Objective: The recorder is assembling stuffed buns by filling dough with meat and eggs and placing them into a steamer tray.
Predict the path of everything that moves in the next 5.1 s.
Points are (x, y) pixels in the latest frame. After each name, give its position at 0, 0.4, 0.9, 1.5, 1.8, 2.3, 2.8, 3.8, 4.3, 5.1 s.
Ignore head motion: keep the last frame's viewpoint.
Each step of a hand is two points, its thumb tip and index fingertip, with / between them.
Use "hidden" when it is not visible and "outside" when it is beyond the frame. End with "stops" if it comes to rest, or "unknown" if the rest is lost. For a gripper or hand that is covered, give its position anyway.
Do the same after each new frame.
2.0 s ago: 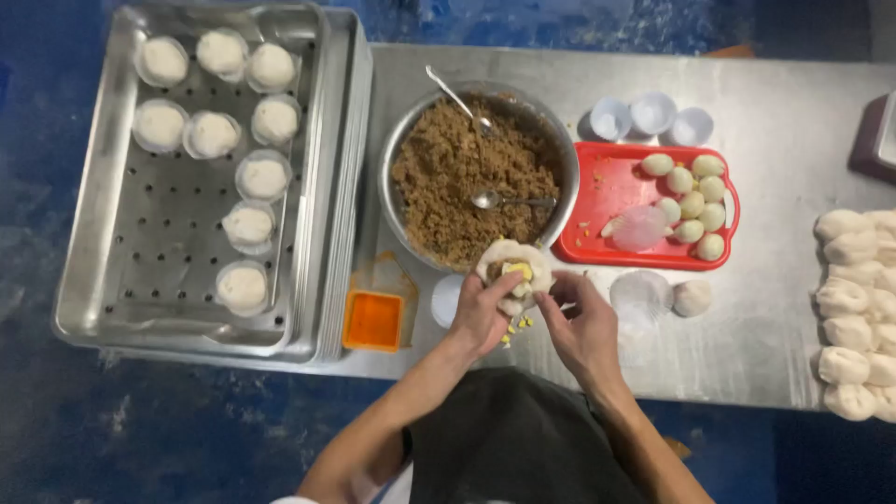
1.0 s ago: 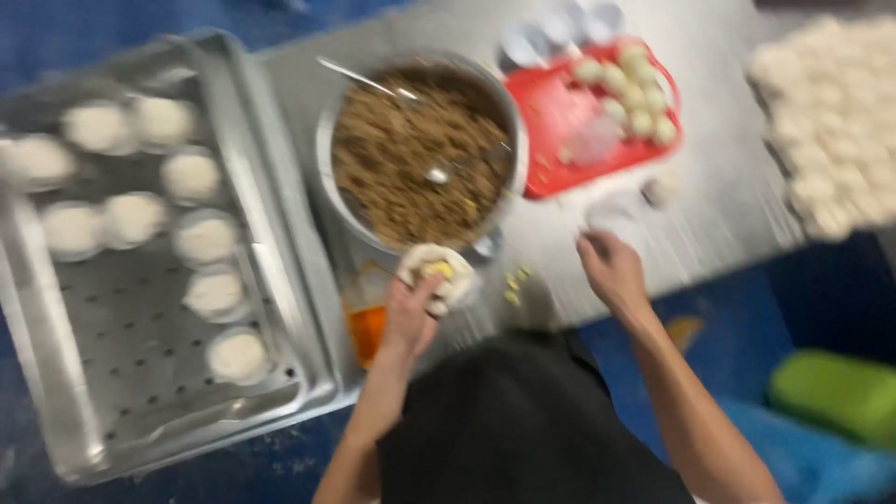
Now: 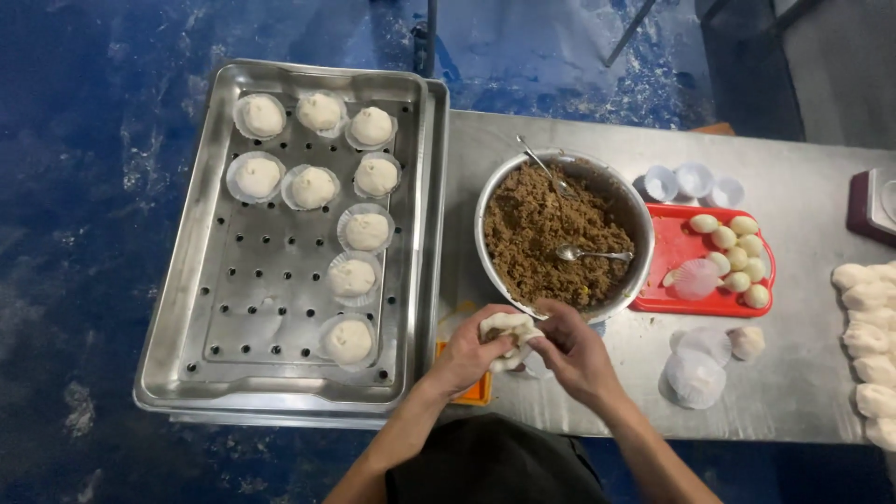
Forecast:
pleated stuffed bun: (508, 339) (503, 348) (498, 346) (521, 332) (553, 345) (575, 336) (575, 328) (584, 337) (578, 342) (571, 328)
left hand: (515, 339)/(523, 319) (506, 352)/(522, 330) (502, 350)/(519, 336) (518, 342)/(523, 306) (548, 357)/(563, 322) (572, 337)/(575, 315) (559, 321)/(567, 310) (590, 325)/(597, 319) (585, 321)/(597, 325) (560, 315)/(576, 306)
right hand: (532, 341)/(537, 309) (520, 353)/(523, 330) (511, 354)/(510, 338) (541, 353)/(549, 317) (566, 364)/(575, 346) (588, 354)/(592, 328) (582, 341)/(590, 329) (597, 351)/(602, 334) (589, 359)/(594, 340) (583, 340)/(592, 319)

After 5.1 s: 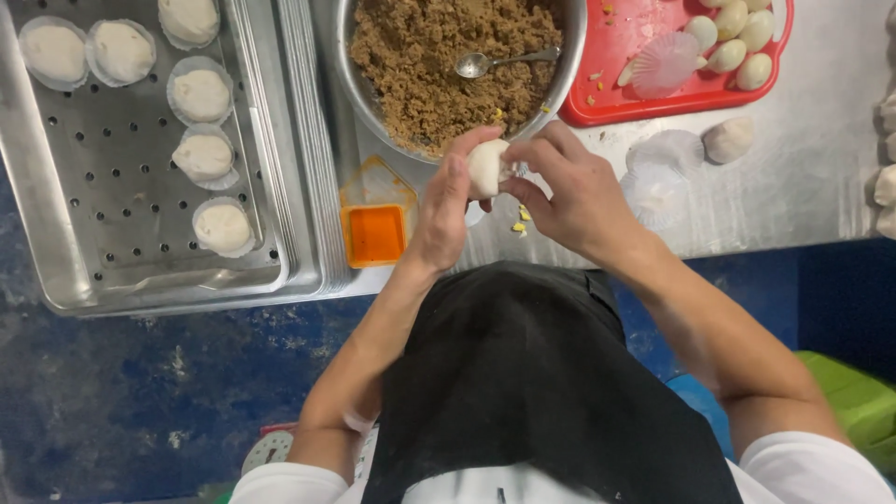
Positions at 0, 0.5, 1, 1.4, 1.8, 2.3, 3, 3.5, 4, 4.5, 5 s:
pleated stuffed bun: (489, 168) (473, 191) (589, 194) (728, 91) (712, 71) (786, 181) (747, 189) (752, 170) stops
dough ball shaped into a bun: (729, 140) (729, 140) (729, 140) (729, 140) (729, 140) (729, 140) (729, 140) (736, 147) (643, 176) (519, 163) (460, 236)
translucent paper liner: (665, 64) (665, 64) (665, 64) (665, 64) (706, 72) (777, 186) (739, 198) (747, 186) stops
translucent paper liner: (654, 192) (654, 192) (654, 192) (654, 192) (654, 192) (683, 197) (649, 202) (604, 103) stops
left hand: (450, 159)/(497, 133) (431, 171)/(478, 162) (525, 175)/(530, 159) (561, 157)/(575, 159) (573, 156)/(585, 161) (664, 211)/(660, 203) (620, 196)/(613, 211) (600, 174)/(587, 173) (577, 89)/(639, 63) (463, 80)/(536, 43) (487, 237)/(484, 240)
right hand: (506, 182)/(513, 150) (489, 208)/(497, 191) (566, 213)/(582, 176) (695, 107)/(723, 69) (677, 98)/(701, 57) (744, 197)/(777, 175) (706, 199)/(740, 177) (714, 146)/(734, 125) (681, 133)/(692, 82) (537, 96)/outside (515, 183)/(504, 163)

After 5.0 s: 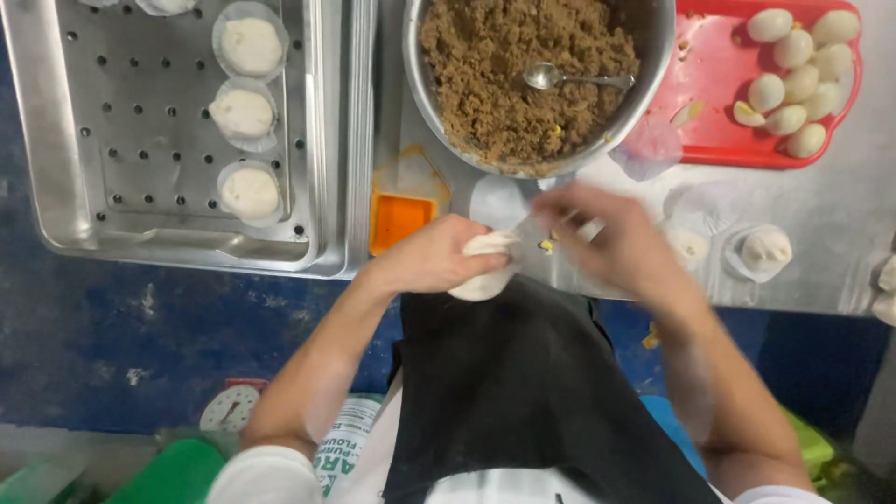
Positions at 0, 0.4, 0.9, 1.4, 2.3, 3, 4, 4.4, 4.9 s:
dough ball shaped into a bun: (483, 266) (459, 210) (446, 190) (422, 183) (437, 155) (455, 118) (465, 140) (467, 162) (511, 169)
metal spoon: (574, 78) (572, 74) (564, 77) (537, 79) (516, 117) (496, 110) (559, 110) stops
left hand: (504, 264)/(498, 263) (435, 184)/(462, 184) (443, 186)/(451, 169) (423, 187)/(422, 168) (432, 149)/(434, 126) (451, 105)/(451, 82) (465, 137)/(462, 108) (467, 159)/(466, 133) (509, 168)/(509, 142)
right hand: (546, 221)/(541, 200) (607, 81)/(606, 84) (588, 86)/(598, 79) (535, 84)/(543, 79) (518, 125)/(506, 123) (527, 159)/(518, 126) (659, 209)/(683, 176) (679, 153)/(678, 146) (675, 97)/(689, 95)

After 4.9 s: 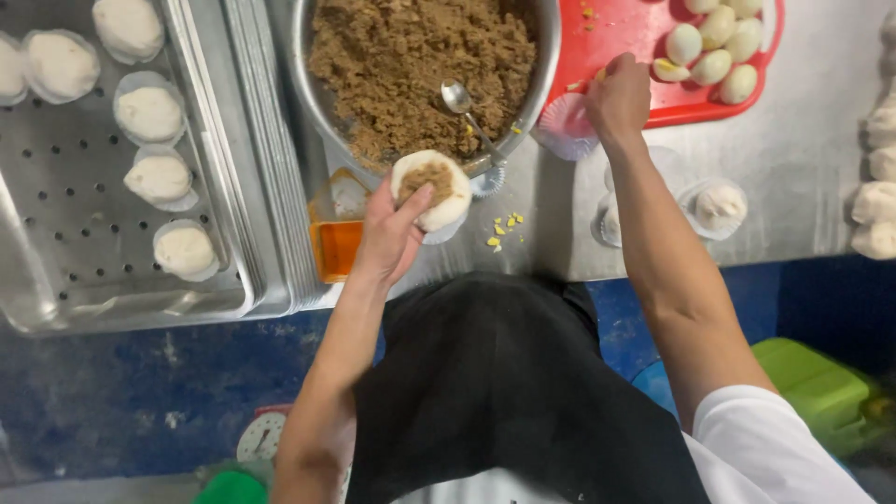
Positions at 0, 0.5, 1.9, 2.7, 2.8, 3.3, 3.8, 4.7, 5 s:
dough ball shaped into a bun: (430, 190) (472, 170) (457, 174) (483, 210) (483, 211) (493, 201) (483, 186) (474, 184) (454, 213)
boiled egg wedge: (602, 74) (590, 103) (450, 177) (477, 214) (477, 212) hidden hidden hidden hidden
left hand: (426, 191)/(423, 164) (459, 159)/(470, 133) (462, 184)/(458, 144) (487, 223)/(483, 174) (489, 222)/(490, 177) (494, 221)/(513, 178) (479, 189)/(479, 146) (443, 193)/(476, 155) (404, 251)/(445, 174)
right hand: (599, 74)/(612, 69) (584, 102)/(583, 88) (507, 185)/(510, 164) (517, 227)/(537, 171) (520, 225)/(528, 187) (509, 225)/(517, 199) (506, 211)/(503, 188) (489, 203)/(497, 174) (488, 224)/(486, 193)

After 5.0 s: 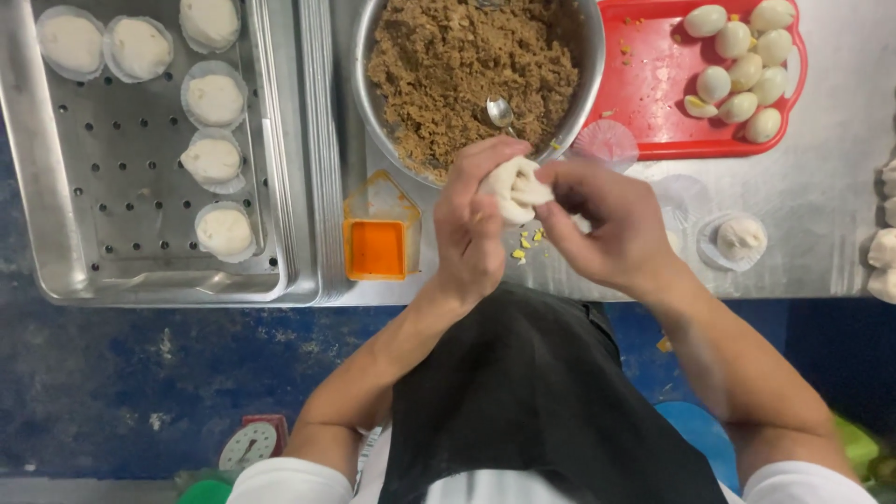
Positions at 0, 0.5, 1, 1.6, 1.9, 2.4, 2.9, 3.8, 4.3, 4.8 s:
pleated stuffed bun: (739, 238) (739, 238) (739, 238) (739, 238) (739, 238) (739, 238) (739, 238) (362, 217) (194, 217) (201, 178)
white stuffed bun in paper liner: hidden hidden hidden (649, 243) (649, 243) (649, 243) (644, 250) (302, 300) (237, 295) (209, 277)
dough ball shaped into a bun: (515, 190) (524, 207) (528, 176) (532, 189) (565, 218) (658, 241) (673, 200) hidden hidden (804, 267)
translucent paper liner: (732, 242) (732, 242) (732, 242) (732, 242) (732, 242) (732, 242) (732, 242) (361, 225) (190, 225) (203, 186)
left hand: (477, 212)/(512, 151) (493, 173)/(543, 181) (483, 159)/(531, 145) (487, 169)/(531, 165) (525, 194)/(561, 193) (621, 212)/(635, 211) (658, 295)/(645, 274) (292, 337)/(312, 329) (251, 300)/(256, 308) (229, 286)/(229, 282)
right hand: (540, 208)/(541, 179) (539, 226)/(548, 180) (552, 189)/(560, 172) (539, 206)/(547, 174) (568, 236)/(577, 225) (644, 261)/(665, 222) (662, 212)/(673, 179) (351, 238)/(338, 189) (212, 244)/(155, 197) (718, 228)/(751, 205)

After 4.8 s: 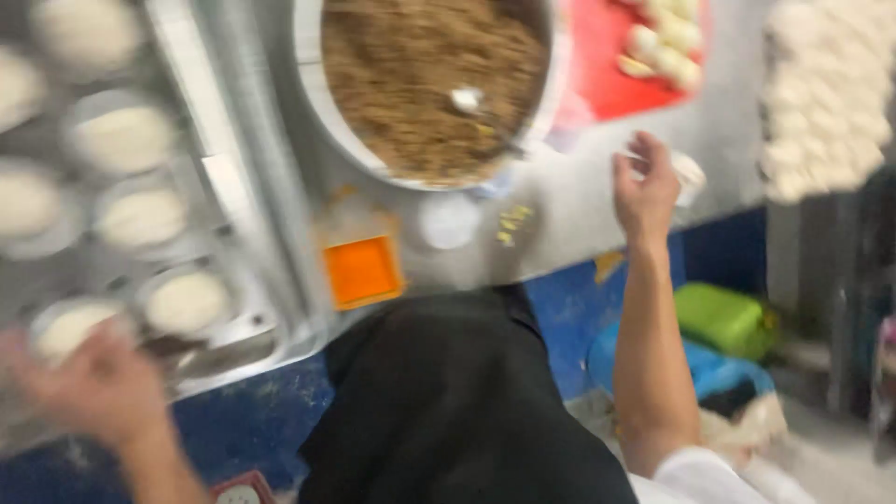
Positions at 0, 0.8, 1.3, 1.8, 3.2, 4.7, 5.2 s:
pleated stuffed bun: (21, 204) (8, 182) (70, 381) outside hidden (348, 372) hidden
white stuffed bun in paper liner: (77, 332) (131, 342) (131, 342) (131, 342) (131, 342) (131, 342) hidden
dough ball shaped into a bun: (685, 178) (659, 131) (116, 257) (38, 283) hidden hidden hidden
translucent paper liner: (28, 214) (34, 185) (92, 371) (27, 404) hidden hidden hidden
translucent paper liner: (683, 185) (660, 136) (120, 264) (47, 291) hidden hidden hidden
raw dough piece: (791, 179) hidden hidden hidden (806, 157) (857, 144) (844, 141)
raw dough piece: hidden hidden hidden hidden (780, 182) (664, 190) (618, 194)
left hand: (112, 336)/(109, 331) (34, 175)/(55, 184) (98, 371)/(124, 371) (8, 424)/(31, 386) (666, 161)/(635, 133) (668, 145)/(667, 142) (587, 186)/(553, 179)
right hand: (616, 158)/(637, 132) (656, 132)/(653, 128) (160, 277)/(99, 186) (194, 280)/(132, 238) (726, 185)/(752, 162) (773, 167)/(742, 144) (732, 160)/(732, 136)

